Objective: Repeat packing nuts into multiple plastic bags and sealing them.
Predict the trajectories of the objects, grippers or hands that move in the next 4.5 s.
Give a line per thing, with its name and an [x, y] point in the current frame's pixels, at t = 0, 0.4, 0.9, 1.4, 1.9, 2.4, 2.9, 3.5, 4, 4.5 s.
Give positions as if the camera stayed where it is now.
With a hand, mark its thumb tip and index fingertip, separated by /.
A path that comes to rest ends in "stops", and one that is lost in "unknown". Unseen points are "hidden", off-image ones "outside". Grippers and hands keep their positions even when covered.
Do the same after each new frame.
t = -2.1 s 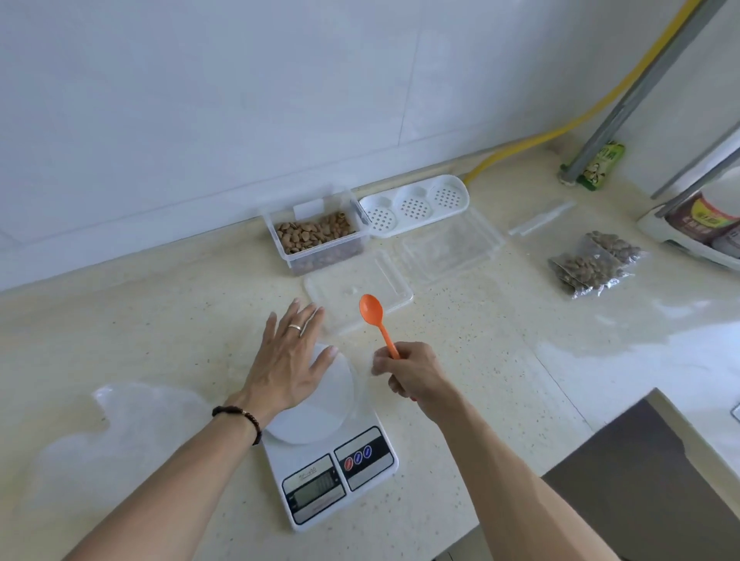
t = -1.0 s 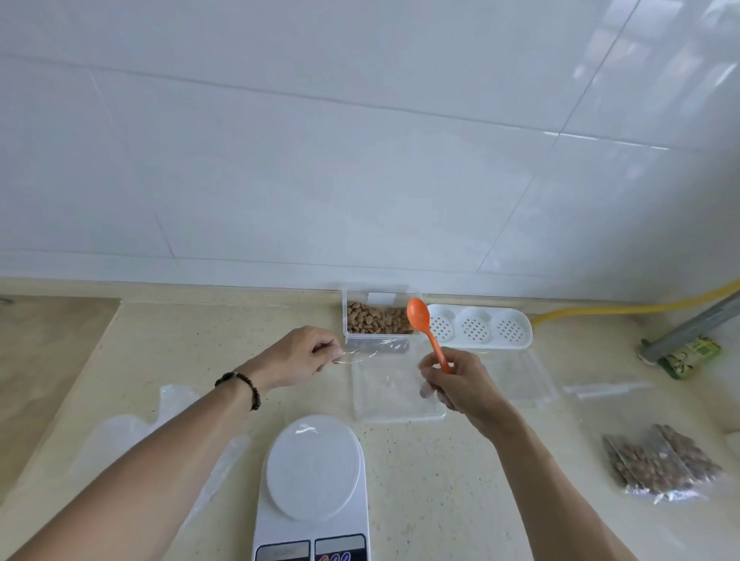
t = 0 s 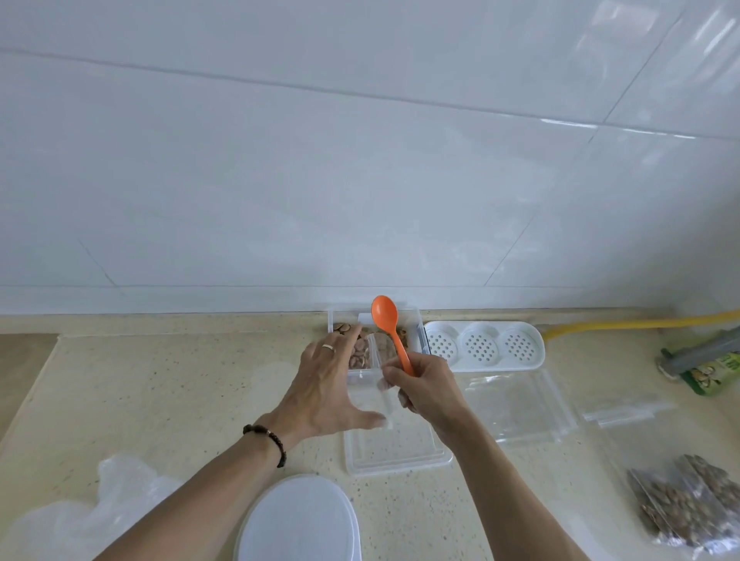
orange plastic spoon: [398, 342] [397, 343] [421, 346] [406, 358] [420, 335] [385, 336] [394, 320] [411, 347] [404, 350] [427, 330]
clear zip bag: [370, 387] [350, 366] [328, 366] [325, 365] [338, 349] [343, 347] [347, 345] [318, 351] [317, 349] [344, 340]
left hand: [388, 418]/[360, 323] [366, 390]/[358, 329] [346, 392]/[333, 332] [344, 389]/[328, 330] [349, 367]/[329, 312] [361, 362]/[334, 307] [362, 356]/[328, 302] [334, 366]/[315, 315] [331, 362]/[310, 312] [357, 355]/[334, 300]
right hand: [388, 371]/[384, 376] [386, 357]/[383, 373] [435, 345]/[440, 333] [424, 354]/[426, 352] [444, 339]/[448, 335] [404, 329]/[404, 331] [415, 317]/[415, 319] [428, 346]/[427, 347] [422, 351]/[422, 348] [455, 333]/[456, 330]

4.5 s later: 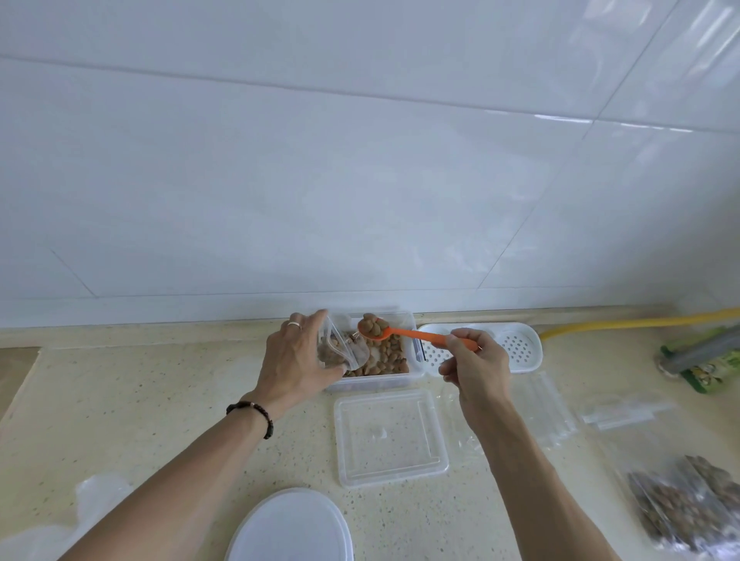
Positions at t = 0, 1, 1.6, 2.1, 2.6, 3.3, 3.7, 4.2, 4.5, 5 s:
orange plastic spoon: [420, 335] [390, 329] [383, 325] [385, 314] [394, 361] [423, 335] [370, 328] [423, 341] [390, 354] [400, 349]
clear zip bag: [334, 348] [340, 354] [334, 350] [325, 345] [311, 353] [328, 344] [330, 347] [323, 351] stops
left hand: [348, 363]/[324, 306] [354, 369]/[338, 305] [352, 358]/[333, 305] [334, 354]/[313, 302] [319, 370]/[305, 310] [339, 360]/[322, 306] [342, 357]/[321, 300] [332, 367]/[312, 303] stops
right hand: [449, 339]/[449, 335] [413, 317]/[408, 319] [410, 318]/[405, 321] [413, 307]/[408, 309] [416, 357]/[409, 356] [454, 341]/[451, 337] [392, 321]/[385, 327] [446, 337]/[437, 336] [411, 351]/[403, 352] [423, 354]/[422, 349]

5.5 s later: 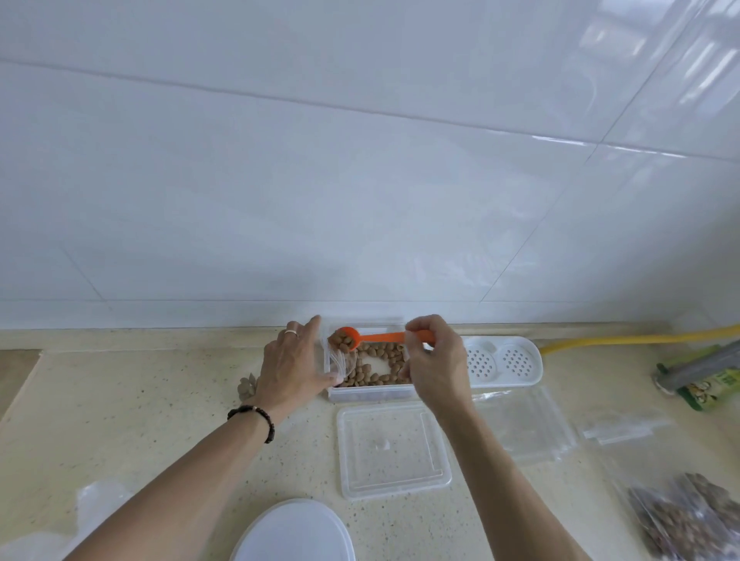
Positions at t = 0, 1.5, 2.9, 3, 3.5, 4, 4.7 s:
orange plastic spoon: [386, 338] outside hidden hidden outside stops
clear zip bag: [330, 360] outside outside outside outside stops
left hand: [340, 372]/[317, 316] outside/[444, 493] [314, 530]/[313, 542] [319, 525]/[318, 529] outside/[263, 509] outside outside/[315, 510]
right hand: [412, 332]/[408, 332] outside [415, 548]/[405, 560] [412, 543]/[404, 554] [360, 550]/[386, 502] outside/[338, 521] outside/[436, 539]

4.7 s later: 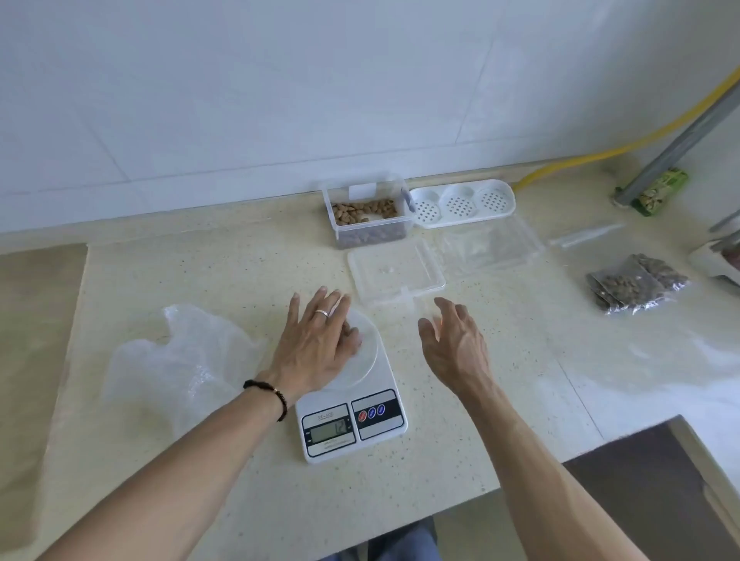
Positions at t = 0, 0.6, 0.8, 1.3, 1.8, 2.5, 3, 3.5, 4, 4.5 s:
clear zip bag: [372, 326] [358, 320] [344, 292] [338, 263] [335, 255] [331, 263] [378, 245] [543, 210] [652, 237] [644, 255]
left hand: [357, 331]/[344, 300] [378, 270]/[370, 269] [350, 237]/[342, 257] [325, 180]/[322, 209] [337, 185]/[340, 204] [362, 199]/[358, 211] [379, 186]/[382, 198] [531, 157]/[537, 163] [627, 201]/[629, 206] [628, 224]/[608, 229]
right hand: [424, 321]/[436, 300] [413, 318]/[406, 323] [392, 282]/[385, 290] [395, 219]/[391, 240] [389, 214]/[385, 238] [366, 203]/[361, 210] [440, 208]/[433, 224] [536, 253]/[531, 251] [689, 265]/[700, 266] [685, 273]/[698, 279]

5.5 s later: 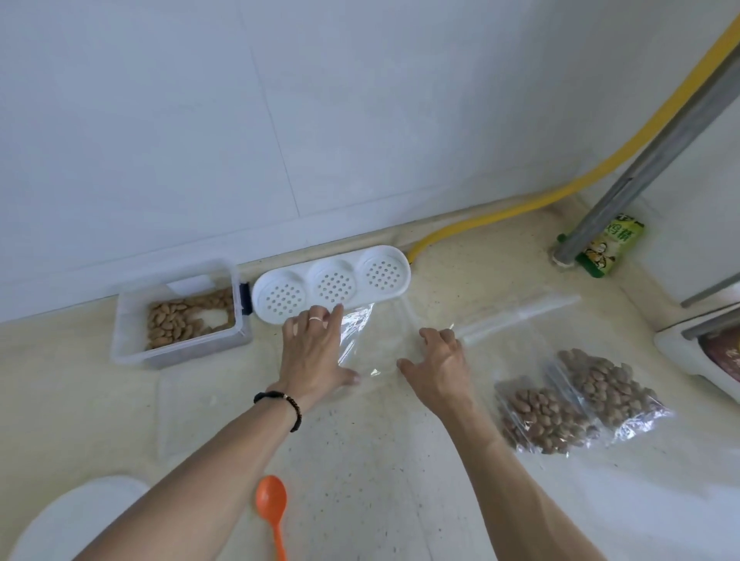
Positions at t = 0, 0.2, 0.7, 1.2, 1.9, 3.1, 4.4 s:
clear zip bag: [376, 341] [378, 341] [331, 354] [131, 475] [125, 532] [117, 506] [117, 506]
left hand: [363, 378]/[337, 306] [347, 372]/[342, 317] [285, 346]/[300, 341] [50, 466]/[50, 450] [45, 508]/[49, 466] outside outside/[180, 475]
right hand: [401, 357]/[423, 329] [401, 355]/[423, 328] [396, 340]/[422, 300] [169, 511]/[171, 487] [163, 541]/[186, 534] outside outside

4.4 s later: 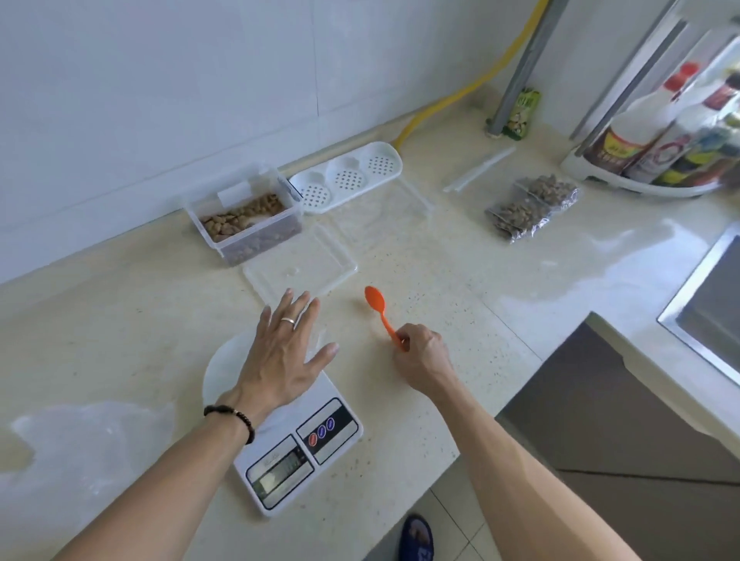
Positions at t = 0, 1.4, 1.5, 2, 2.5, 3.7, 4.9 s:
orange plastic spoon: [387, 324] [298, 185] [292, 183] [257, 183] [276, 173] [276, 207] [241, 151]
clear zip bag: [264, 353] [242, 294] [244, 290] [243, 255] [210, 245] [222, 250] [225, 227]
left hand: [334, 341]/[314, 298] [172, 259]/[195, 268] [168, 257]/[192, 266] [276, 269]/[225, 181] [222, 257]/[186, 217] [233, 255]/[204, 217] [237, 216]/[196, 208]
right hand: [405, 349]/[394, 344] [317, 229]/[307, 231] [312, 219]/[301, 221] [271, 228]/[265, 221] [312, 195]/[303, 200] [296, 189]/[293, 191] [268, 134]/[261, 132]

